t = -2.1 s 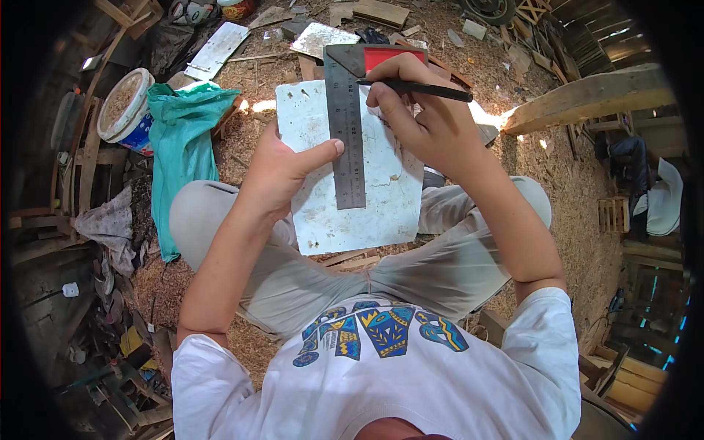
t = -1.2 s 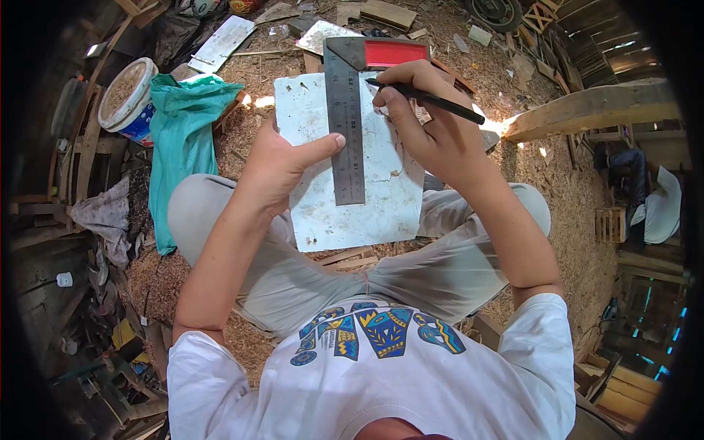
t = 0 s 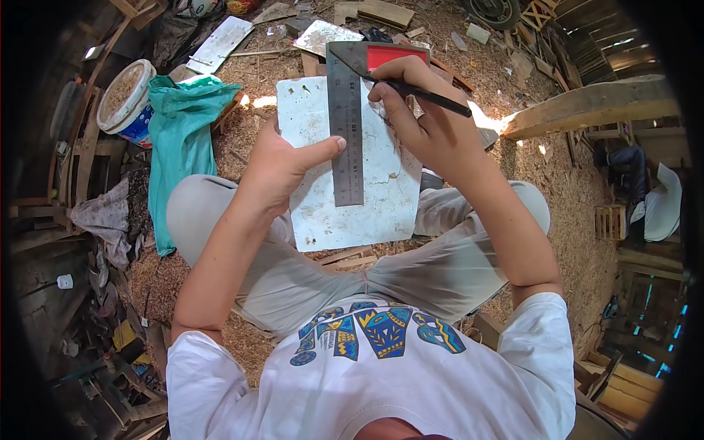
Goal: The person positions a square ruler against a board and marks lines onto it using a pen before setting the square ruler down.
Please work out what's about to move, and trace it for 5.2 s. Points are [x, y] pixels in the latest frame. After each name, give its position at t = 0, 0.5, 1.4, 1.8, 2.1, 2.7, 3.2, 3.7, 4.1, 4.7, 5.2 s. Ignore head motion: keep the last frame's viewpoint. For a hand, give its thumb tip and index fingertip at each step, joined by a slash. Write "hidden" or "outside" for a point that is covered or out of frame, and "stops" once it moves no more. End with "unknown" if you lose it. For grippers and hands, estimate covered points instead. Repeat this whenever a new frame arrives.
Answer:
worn white board: [351, 163] [330, 146] [327, 141] [328, 142] [327, 143] [329, 143] [329, 144] [330, 146] [342, 161] [354, 175] [307, 114]
metal square ruler with red handle: [347, 108] [316, 92] [307, 94] [308, 95] [307, 96] [309, 96] [308, 97] [311, 96] [332, 108] [378, 85] [461, 8]
black pen: [418, 93] [392, 152] [383, 159] [384, 164] [384, 162] [384, 156] [382, 157] [384, 145] [438, 74] [470, 71] [530, 88]
left hand: [345, 139]/[333, 108] [316, 118]/[310, 94] [309, 114]/[306, 96] [310, 115]/[306, 97] [310, 115]/[306, 98] [311, 116]/[308, 98] [310, 115]/[307, 96] [312, 116]/[309, 95] [331, 135]/[321, 104] [345, 132]/[338, 122] [250, 79]/[282, 81]
right hand: [379, 90]/[385, 79] [359, 155]/[359, 148] [352, 167]/[352, 159] [357, 172]/[356, 165] [358, 173]/[355, 165] [360, 171]/[356, 164] [354, 176]/[355, 165] [357, 165]/[359, 156] [409, 62]/[407, 47] [418, 61]/[427, 52] [514, 40]/[498, 44]

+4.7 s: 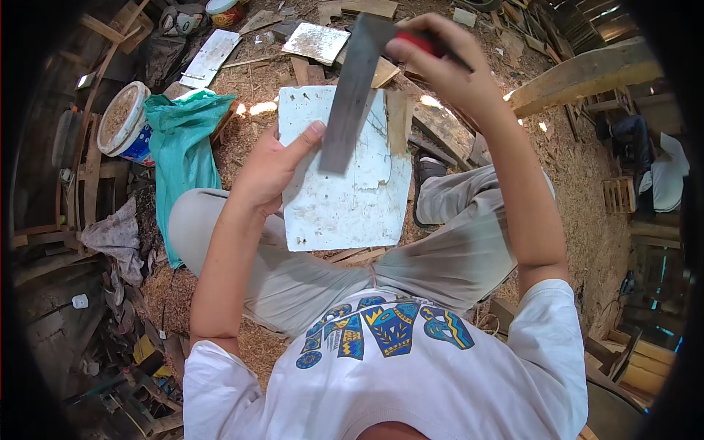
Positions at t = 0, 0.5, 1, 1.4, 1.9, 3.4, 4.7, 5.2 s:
worn white board: [344, 167] [292, 114] [267, 96] [269, 95] [276, 100] [274, 105] [292, 129] [375, 116]
metal square ruler with red handle: [356, 77] outside [327, 105] [294, 153] [288, 141] [291, 152] [310, 173] [375, 166]
black pen: [447, 49] [507, 54] [415, 130] hidden hidden hidden [415, 241] hidden
left hand: [329, 127]/[324, 118] [233, 88]/[265, 86] [195, 102]/[238, 81] [212, 94]/[253, 80] [227, 97]/[266, 84] [259, 116]/[267, 102] [298, 155]/[277, 134] [370, 138]/[353, 111]
right hand: [392, 48]/[401, 37] [485, 12]/[471, 19] [380, 146]/[379, 127] [362, 163]/[347, 149] [348, 158]/[337, 145] [349, 196]/[364, 169] [396, 192]/[401, 193] [415, 255]/[413, 250]

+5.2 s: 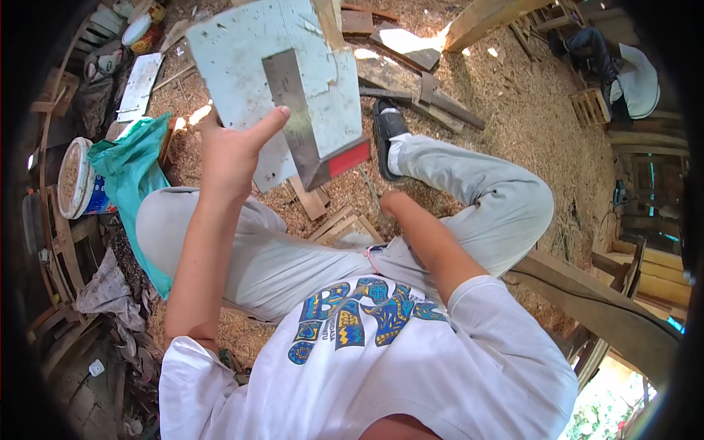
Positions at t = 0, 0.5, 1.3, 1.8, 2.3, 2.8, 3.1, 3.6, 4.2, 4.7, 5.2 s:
worn white board: [284, 84] [282, 51] [122, 96] [104, 114] [100, 127] [103, 123] [106, 119] [108, 119] [124, 115] [158, 108] [162, 109]
metal square ruler with red handle: [299, 134] [295, 111] [153, 127] [138, 134] [134, 149] [137, 149] [141, 145] [142, 144] [159, 139] [193, 141] [196, 142]
black pen: hidden hidden [237, 11] [233, 54] [206, 66] [211, 67] [214, 64] [216, 61] outside [186, 40] [214, 91]
left hand: [283, 108]/[262, 87] [266, 77]/[267, 58] [113, 122]/[115, 100] [103, 139]/[101, 118] [97, 152]/[97, 129] [98, 150]/[99, 129] [103, 146]/[104, 126] [106, 146]/[106, 124] [120, 137]/[119, 119] [156, 129]/[154, 109] [160, 129]/[160, 110]
right hand: [392, 211]/[389, 207] [380, 91]/[383, 96] [237, 15]/[248, 25] [214, 70]/[230, 76] [200, 77]/[212, 82] [204, 79]/[214, 83] [207, 76]/[216, 81] [208, 74]/[218, 79] outside [211, 20]/[198, 35] [201, 108]/[189, 94]

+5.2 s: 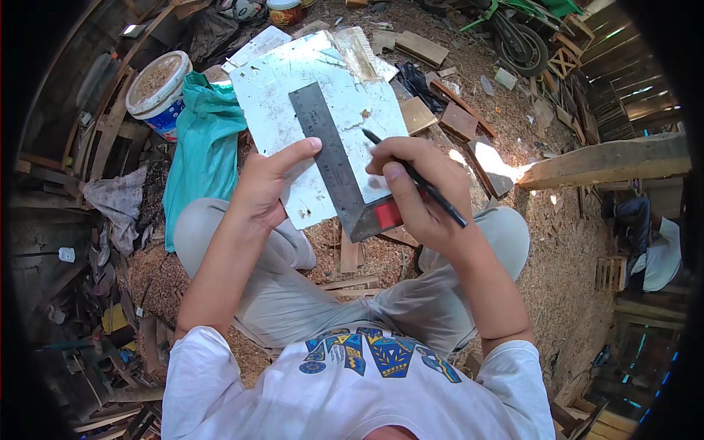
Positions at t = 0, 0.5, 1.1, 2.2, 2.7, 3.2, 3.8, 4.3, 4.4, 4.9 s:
worn white board: [324, 123] [325, 127] [326, 129] [325, 128] [302, 115] [302, 115] [304, 114] [307, 117] [307, 117] [328, 128]
metal square ruler with red handle: [337, 175] [338, 179] [339, 181] [337, 179] [315, 163] [314, 163] [319, 162] [320, 167] [320, 167] [340, 179]
black pen: [415, 176] [413, 170] [409, 169] [405, 169] [392, 190] [390, 191] [393, 190] [394, 195] [395, 196] [412, 196]
left hand: [318, 143]/[316, 119] [322, 146]/[318, 123] [323, 150]/[319, 128] [322, 149]/[319, 126] [293, 130]/[292, 111] [293, 129]/[293, 107] [297, 129]/[296, 105] [299, 132]/[296, 109] [300, 134]/[297, 108] [323, 145]/[318, 119]
right hand: [383, 170]/[384, 153] [366, 168]/[374, 159] [363, 165]/[373, 160] [363, 167]/[371, 160] [373, 228]/[368, 179] [379, 215]/[363, 183] [380, 218]/[364, 183] [383, 214]/[367, 187] [384, 216]/[367, 189] [391, 185]/[378, 159]

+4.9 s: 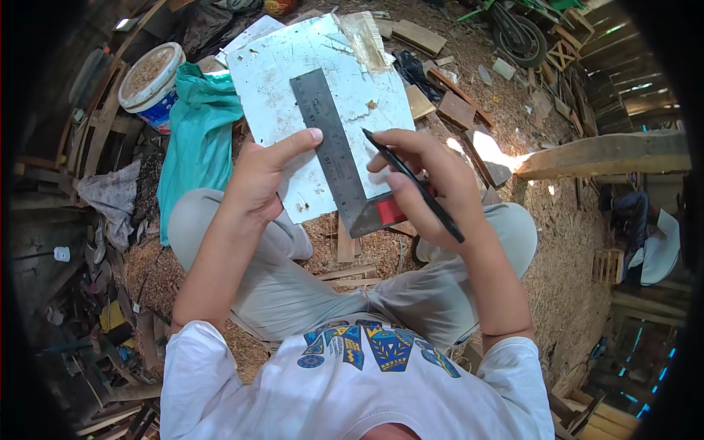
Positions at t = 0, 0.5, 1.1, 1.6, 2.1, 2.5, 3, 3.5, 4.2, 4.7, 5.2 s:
worn white board: [326, 113] [336, 120] [334, 121] [336, 120] [337, 121] [335, 120] [333, 120] [337, 121] [352, 135] [379, 159] [356, 141]
metal square ruler with red handle: [338, 166] [348, 174] [346, 174] [347, 174] [347, 175] [346, 171] [344, 169] [347, 171] [360, 185] [378, 210] [363, 193]
black pen: [414, 183] [426, 176] [420, 178] [421, 178] [420, 187] [415, 193] [400, 187] [393, 168] [401, 146] [457, 128] [410, 181]
left hand: [320, 130]/[314, 105] [334, 140]/[329, 113] [332, 141]/[328, 117] [333, 141]/[329, 116] [333, 143]/[328, 118] [333, 139]/[327, 113] [331, 136]/[325, 114] [333, 136]/[327, 111] [353, 157]/[346, 127] [375, 185]/[368, 147] [355, 164]/[349, 134]
right hand: [391, 171]/[378, 144] [381, 171]/[387, 157] [378, 172]/[384, 161] [378, 171]/[387, 163] [382, 180]/[383, 173] [386, 196]/[384, 188] [385, 201]/[388, 194] [381, 196]/[383, 185] [382, 181]/[393, 176] [416, 138]/[418, 136] [390, 195]/[398, 188]

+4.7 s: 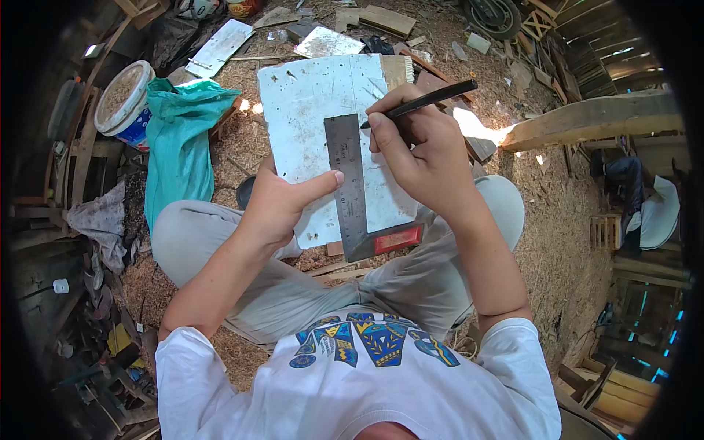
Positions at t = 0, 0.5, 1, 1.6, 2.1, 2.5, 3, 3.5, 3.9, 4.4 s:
worn white board: [343, 147] [317, 132] [274, 110] [240, 100] [204, 116] [179, 140] [198, 134] [103, 190] [115, 200] [140, 191]
metal square ruler with red handle: [351, 200] [334, 185] [303, 154] [404, 79] [353, 141] [339, 164] stops
black pen: [418, 103] [375, 167] [361, 178] [425, 137] [370, 165] hidden hidden hidden hidden hidden
left hand: [341, 175]/[332, 137] [318, 157]/[311, 126] [262, 118]/[268, 101] [216, 105]/[232, 84] [180, 111]/[192, 99] [149, 138]/[166, 124] [166, 131]/[185, 120] [60, 231]/[79, 195] [85, 222]/[96, 202] [108, 205]/[120, 190]
right hand: [375, 120]/[377, 118] [357, 183]/[364, 175] [354, 201]/[340, 168] [384, 137]/[408, 104] [344, 171]/[361, 148] [342, 195]/[340, 179] [336, 191]/[348, 175] [312, 172]/[315, 164] [284, 174]/[282, 169] [263, 225]/[258, 225]

